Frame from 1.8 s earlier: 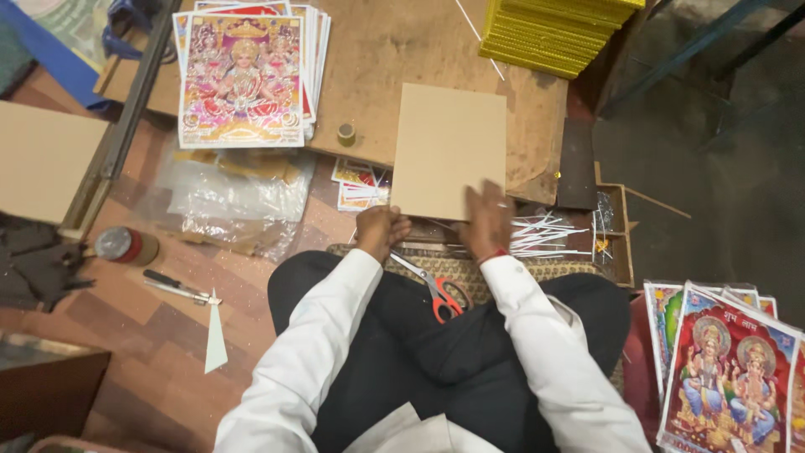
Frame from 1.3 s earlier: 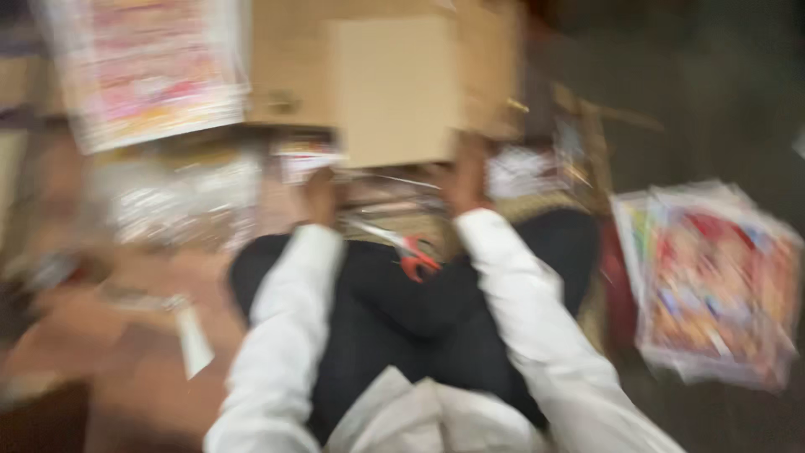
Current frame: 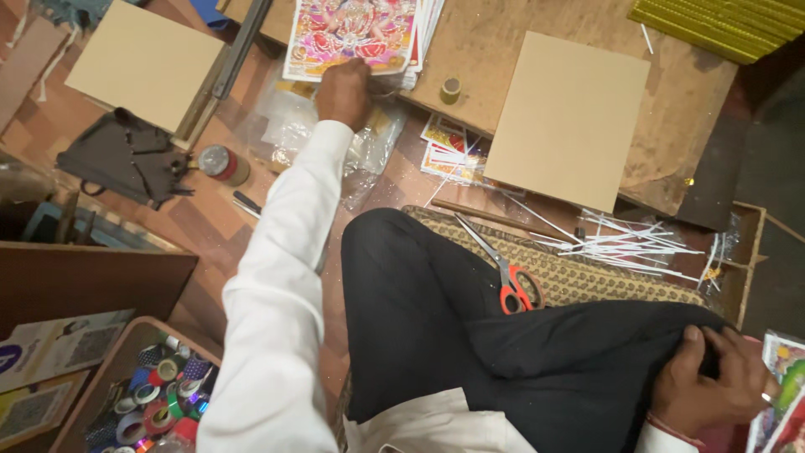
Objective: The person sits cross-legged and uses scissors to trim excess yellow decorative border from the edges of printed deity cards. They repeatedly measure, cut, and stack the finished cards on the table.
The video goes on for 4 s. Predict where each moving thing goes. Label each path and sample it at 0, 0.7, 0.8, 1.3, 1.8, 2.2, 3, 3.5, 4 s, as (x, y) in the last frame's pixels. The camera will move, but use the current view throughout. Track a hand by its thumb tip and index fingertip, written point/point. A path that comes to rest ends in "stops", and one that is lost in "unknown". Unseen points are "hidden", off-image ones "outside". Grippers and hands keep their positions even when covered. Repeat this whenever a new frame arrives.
pink and gold goddess print: (352, 23) (569, 151) (575, 155) (559, 148) (557, 126) (563, 121) (569, 122) stops
left hand: (363, 81)/(368, 79) (572, 265)/(560, 244) (530, 227)/(530, 200) (496, 201)/(489, 195) (489, 163)/(485, 156) (495, 162)/(486, 137) (494, 181)/(501, 157) (499, 184)/(498, 161) (500, 189)/(500, 160)
right hand: (693, 352)/(701, 348) (601, 218)/(579, 213) (585, 232)/(574, 228) (586, 234)/(585, 231) (580, 239)/(588, 232) (578, 212)/(603, 186) (577, 212)/(601, 198) stops

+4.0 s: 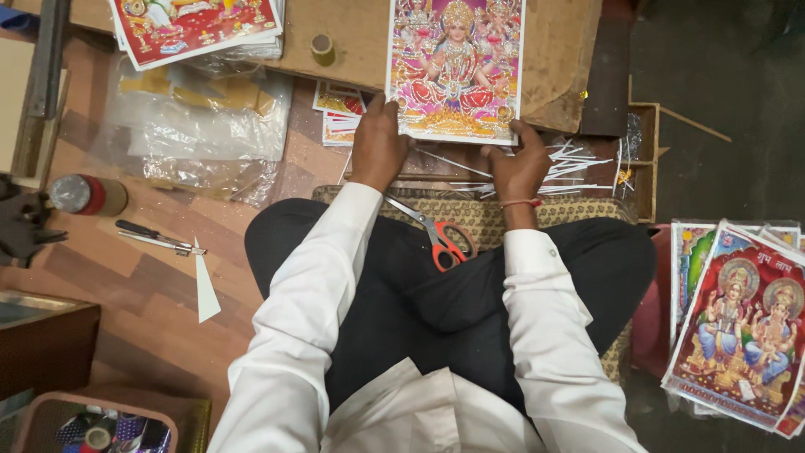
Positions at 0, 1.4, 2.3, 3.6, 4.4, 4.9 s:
pink and gold goddess print: (455, 60) (408, 82) (410, 90) (410, 97) (428, 104) (437, 101)
orange-handled scissors: (433, 230) (440, 240) (471, 226) (470, 225) (485, 219) (487, 217)
left hand: (407, 142)/(398, 111) (433, 159)/(431, 156) (463, 149)/(465, 144) (464, 158)/(468, 153) (475, 170)/(480, 170) (477, 178)/(481, 177)
right hand: (485, 149)/(512, 123) (443, 256)/(448, 236) (482, 228)/(455, 230) (459, 233)/(457, 224) (482, 211)/(472, 219) (490, 208)/(473, 212)

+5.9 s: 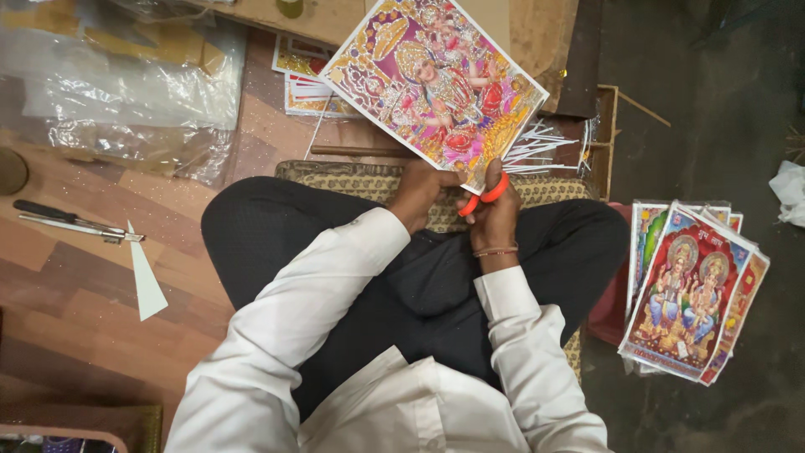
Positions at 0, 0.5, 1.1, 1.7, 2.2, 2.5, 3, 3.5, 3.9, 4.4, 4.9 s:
pink and gold goddess print: (434, 86) (440, 85) (439, 61) (438, 27) (435, 27) (435, 22) (432, 21) (420, 22) stops
orange-handled scissors: (493, 184) (495, 180) (472, 208) (410, 219) stops
left hand: (465, 175)/(469, 172) (462, 178)/(464, 166) (441, 153)/(437, 144) (400, 135)/(396, 80) (384, 118)/(384, 75) (391, 122)/(382, 79) (386, 116)/(370, 88) (369, 111)/(354, 84) (376, 117)/(359, 79) (374, 111)/(359, 80) (374, 109)/(355, 81)
right hand: (503, 162)/(478, 173) (508, 161)/(485, 166) (477, 193)/(463, 207) (457, 179)/(475, 141) (479, 124)/(496, 99) (478, 124)/(496, 100) (471, 124)/(491, 99) (461, 121)/(474, 105) (456, 126)/(474, 103) (461, 124)/(478, 104) (464, 121)/(482, 105)

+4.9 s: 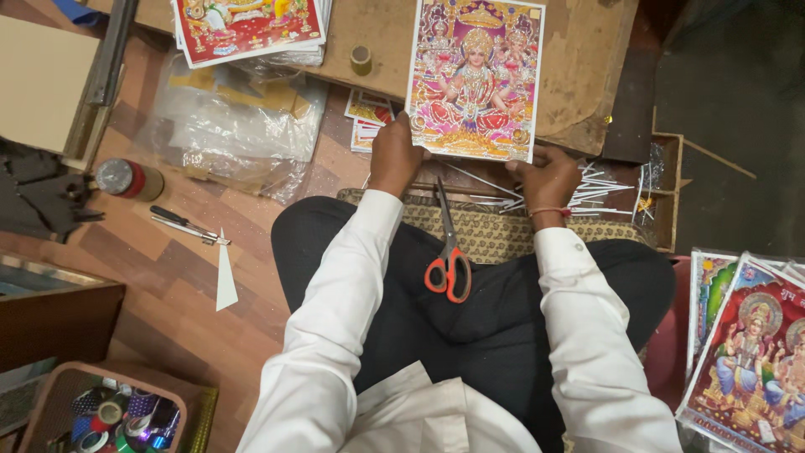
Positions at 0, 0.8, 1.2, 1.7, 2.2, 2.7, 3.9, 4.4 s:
left hand: (426, 150)/(411, 127) (405, 129)/(400, 117) (406, 126)/(400, 114) (405, 116)/(400, 107) (211, 180)/(202, 166) (237, 113)/(226, 82) (191, 64)/(194, 61) (191, 140)/(180, 128)
right hand: (511, 164)/(529, 150) (527, 149)/(526, 147) (527, 149)/(526, 146) (539, 141)/(536, 136) (594, 189)/(615, 168) unknown

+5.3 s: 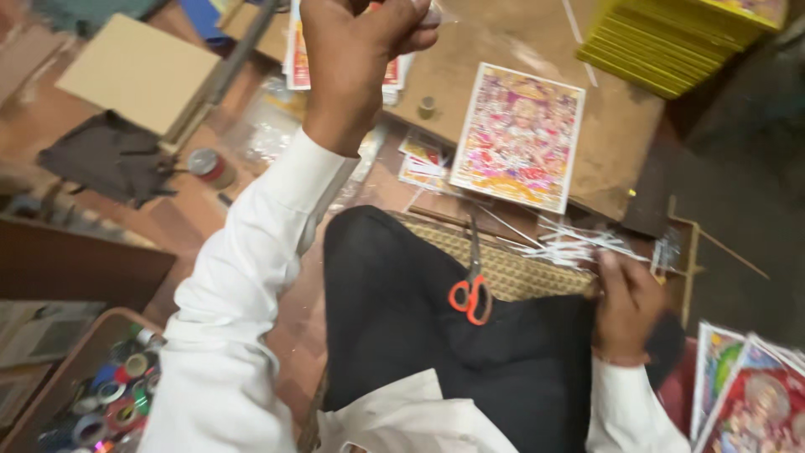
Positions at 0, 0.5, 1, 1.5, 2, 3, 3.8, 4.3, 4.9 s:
clear plastic cover sheet: (465, 44) (565, 120) (543, 129) (519, 142) (519, 144) (517, 150) (517, 140) stops
left hand: outside (526, 80)/(524, 73) (473, 122)/(471, 92) (458, 183)/(459, 163) (455, 192)/(462, 172) (456, 194)/(460, 180) (454, 184)/(456, 181) stops
right hand: (609, 254)/(601, 246) (655, 162)/(616, 160) (595, 176)/(600, 165) (559, 212)/(570, 200) (553, 215)/(569, 203) (543, 222)/(562, 206) (544, 217)/(561, 200) stops

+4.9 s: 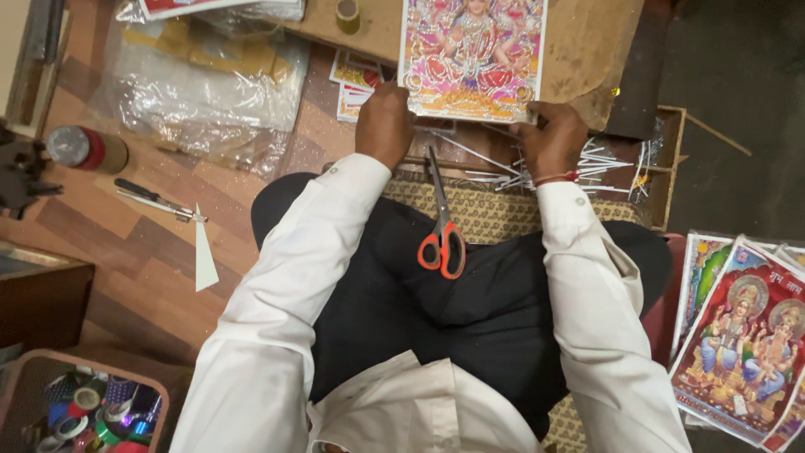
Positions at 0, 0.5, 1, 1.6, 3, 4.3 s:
roll of yellow dotted tape: (347, 15) (347, 15) (347, 15) (347, 15) (420, 149) (376, 122)
left hand: (405, 110)/(406, 105) (409, 114)/(402, 100) (407, 110)/(388, 51) (356, 21)/(354, 1) (434, 159)/(416, 154) (397, 125)/(385, 121)
right hand: (516, 129)/(533, 107) (517, 128)/(533, 108) (518, 127)/(534, 105) (526, 128)/(547, 104) (506, 148)/(512, 151) (533, 139)/(534, 148)

